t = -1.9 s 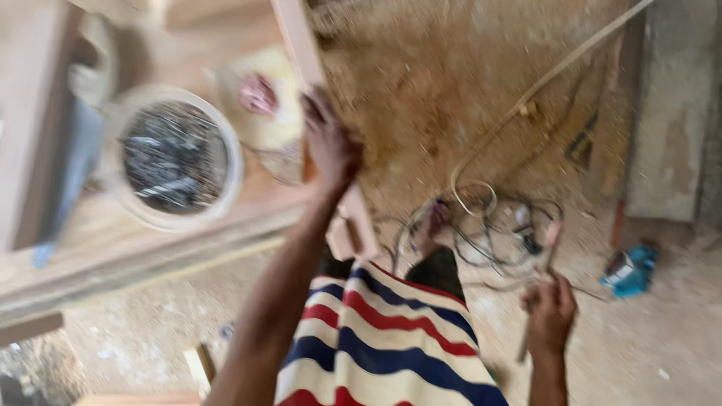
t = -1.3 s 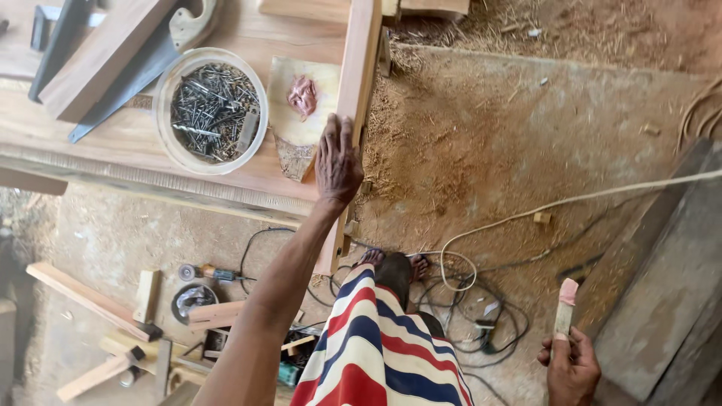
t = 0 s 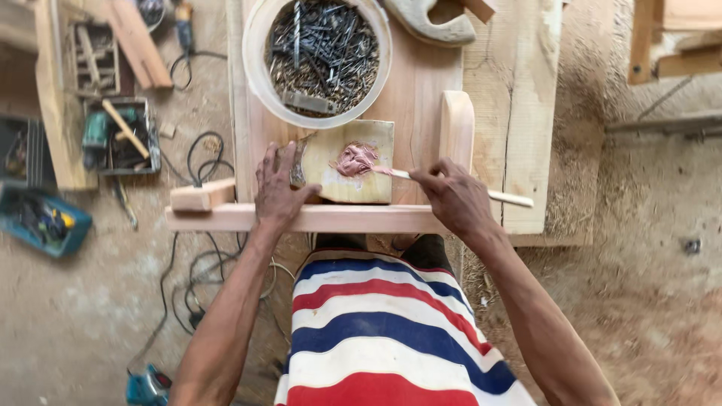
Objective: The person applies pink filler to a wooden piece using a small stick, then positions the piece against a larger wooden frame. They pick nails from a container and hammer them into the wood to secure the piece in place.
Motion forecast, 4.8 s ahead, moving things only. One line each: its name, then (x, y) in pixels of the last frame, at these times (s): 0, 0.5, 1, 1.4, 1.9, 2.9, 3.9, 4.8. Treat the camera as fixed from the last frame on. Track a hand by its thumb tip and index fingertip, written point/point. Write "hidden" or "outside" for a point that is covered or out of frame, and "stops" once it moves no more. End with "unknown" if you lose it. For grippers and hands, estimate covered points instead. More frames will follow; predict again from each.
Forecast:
flat wooden filler stick: (451, 186) (431, 143) (418, 135) (443, 99) (711, 17) outside outside outside
wooden block with curved end: (456, 133) (456, 133) (456, 133) (456, 133) (456, 133) (449, 153) (427, 150) (411, 131)
left hand: (326, 191)/(294, 137) (337, 154)/(303, 100) (323, 151)/(289, 95) (318, 91)/(296, 53) (552, 19)/outside outside outside outside
right hand: (420, 181)/(411, 175) (393, 142)/(384, 139) (381, 136)/(375, 136) (429, 94)/(417, 93) (718, 12)/outside outside outside outside

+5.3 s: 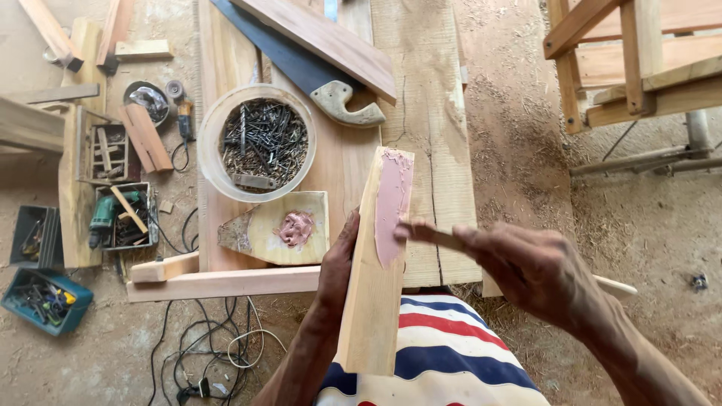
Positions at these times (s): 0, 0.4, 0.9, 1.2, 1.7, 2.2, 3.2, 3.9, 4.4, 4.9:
flat wooden filler stick: (513, 258) (483, 290) (472, 267) (461, 292) (406, 239) (357, 233) (380, 288) (389, 369) (400, 299) (340, 241)
wooden block with curved end: (378, 262) (371, 248) (374, 252) (361, 227) (262, 259) (276, 320) (336, 270) (326, 238) (279, 247) (252, 338)
left hand: (353, 214)/(392, 207) (337, 210)/(376, 206) (344, 208)/(380, 202) (326, 197)/(363, 191) (221, 251)/(251, 236) (225, 315)/(250, 299) (275, 267)/(311, 251) (274, 234)/(308, 220) (216, 250)/(255, 228) (186, 339)/(220, 318)
right hand: (476, 254)/(454, 234) (439, 291)/(419, 272) (440, 282)/(416, 254) (431, 303)/(403, 277) (382, 245)/(372, 233) (327, 238)/(323, 234) (375, 304)/(357, 290) (380, 385)/(345, 377) (374, 310)/(356, 303) (310, 246)/(307, 241)

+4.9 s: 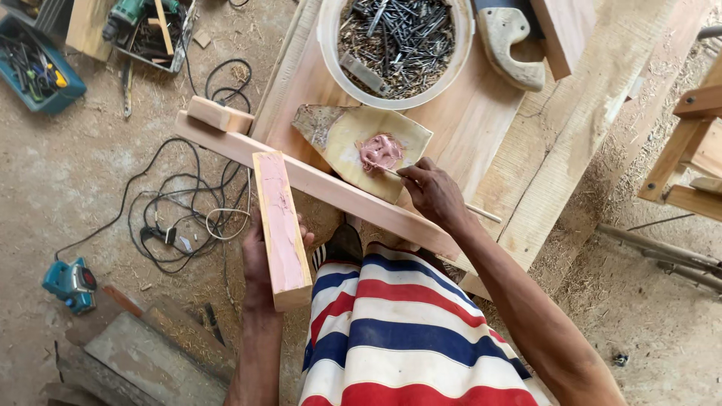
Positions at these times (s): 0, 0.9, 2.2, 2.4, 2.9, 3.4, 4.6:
flat wooden filler stick: (435, 192) (546, 282) (585, 289) (618, 300) (605, 291) (646, 274) (599, 307)
wooden block with curved end: (281, 229) (435, 182) (438, 158) (425, 153) (419, 158) (445, 196) (451, 194)
left hand: (250, 208)/(286, 203) (399, 149)/(431, 142) (395, 119)/(433, 108) (384, 123)/(419, 113) (385, 127)/(420, 113) (423, 145)/(465, 140) (428, 148)/(463, 152)
right hand: (403, 180)/(399, 172) (519, 278)/(520, 253) (539, 289)/(547, 263) (552, 288)/(565, 262) (551, 282)/(580, 257) (591, 271)/(594, 259) (597, 293)/(572, 279)

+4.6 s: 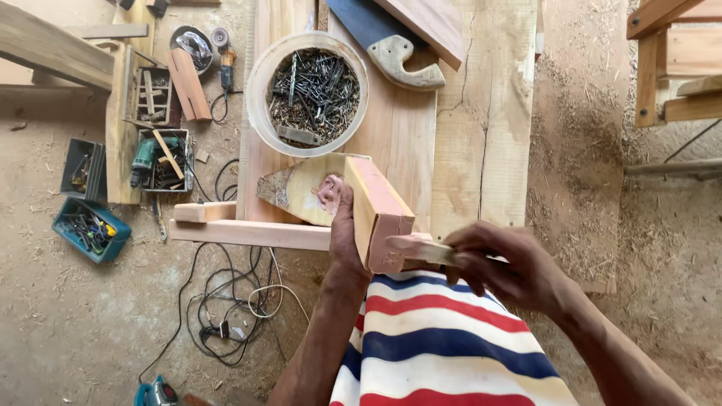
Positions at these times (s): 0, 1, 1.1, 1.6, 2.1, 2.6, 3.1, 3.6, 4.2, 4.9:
flat wooden filler stick: (468, 259) (483, 263) (475, 256) (471, 220) (479, 228) (473, 223) (457, 213) (452, 249) (327, 239) (288, 190)
wooden block with curved end: (378, 214) (358, 206) (360, 207) (358, 219) (344, 217) (340, 207) (325, 204) (290, 214) (201, 253) (149, 265)
left hand: (344, 189)/(374, 181) (324, 190)/(350, 174) (325, 191)/(351, 177) (324, 201)/(351, 188) (308, 198)/(340, 184) (293, 197)/(318, 182) (282, 195)/(315, 188) (251, 210)/(282, 198) (158, 248)/(187, 243) (103, 265)/(138, 251)
right hand: (460, 249)/(445, 246) (437, 282)/(413, 262) (438, 275)/(417, 256) (429, 238)/(407, 222) (439, 243)/(417, 233) (423, 233)/(407, 220) (406, 227)/(396, 219) (395, 262)/(376, 249) (293, 210)/(302, 212) (264, 174)/(272, 172)

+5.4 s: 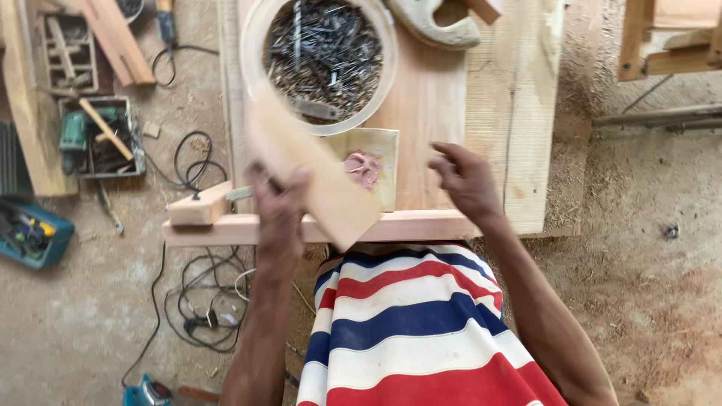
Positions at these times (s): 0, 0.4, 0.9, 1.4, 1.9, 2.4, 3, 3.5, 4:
wooden block with curved end: (314, 169) (470, 147) (491, 170) (491, 182) (499, 185) (509, 185) (474, 165) (459, 169) (457, 172)
left hand: (305, 173)/(270, 156) (482, 140)/(467, 82) (504, 166)/(511, 120) (504, 178)/(515, 135) (513, 178)/(526, 136) (553, 155)/(516, 114) (493, 146)/(467, 101) (355, 75)/(346, 72) (321, 93)/(324, 100)
right hand: (432, 159)/(431, 143) (569, 230)/(565, 218) (589, 257)/(582, 248) (589, 268)/(582, 258) (574, 256)/(566, 243) (511, 203)/(528, 160) (469, 167)/(472, 147) (456, 172)/(459, 163) (455, 177)/(459, 170)

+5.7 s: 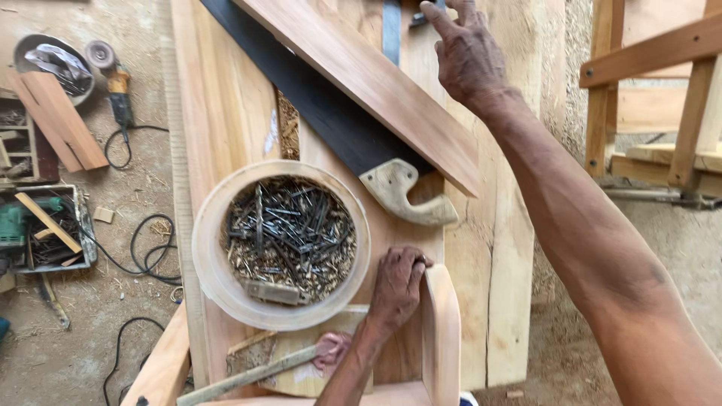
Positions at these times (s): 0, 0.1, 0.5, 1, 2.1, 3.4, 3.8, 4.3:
claw hammer with black handle: (424, 16) (424, 16) hidden hidden (548, 393) (540, 377) (542, 369) (585, 370)
small metal nail: (422, 261) (420, 260) (414, 264) (415, 279) (439, 299) stops
left hand: (424, 263)/(427, 261) (421, 263)/(425, 261) (416, 265)/(419, 263) (417, 282)/(419, 275) (438, 302)/(441, 297) (440, 302)/(442, 295) (440, 301)/(442, 295) (438, 301)/(436, 296)

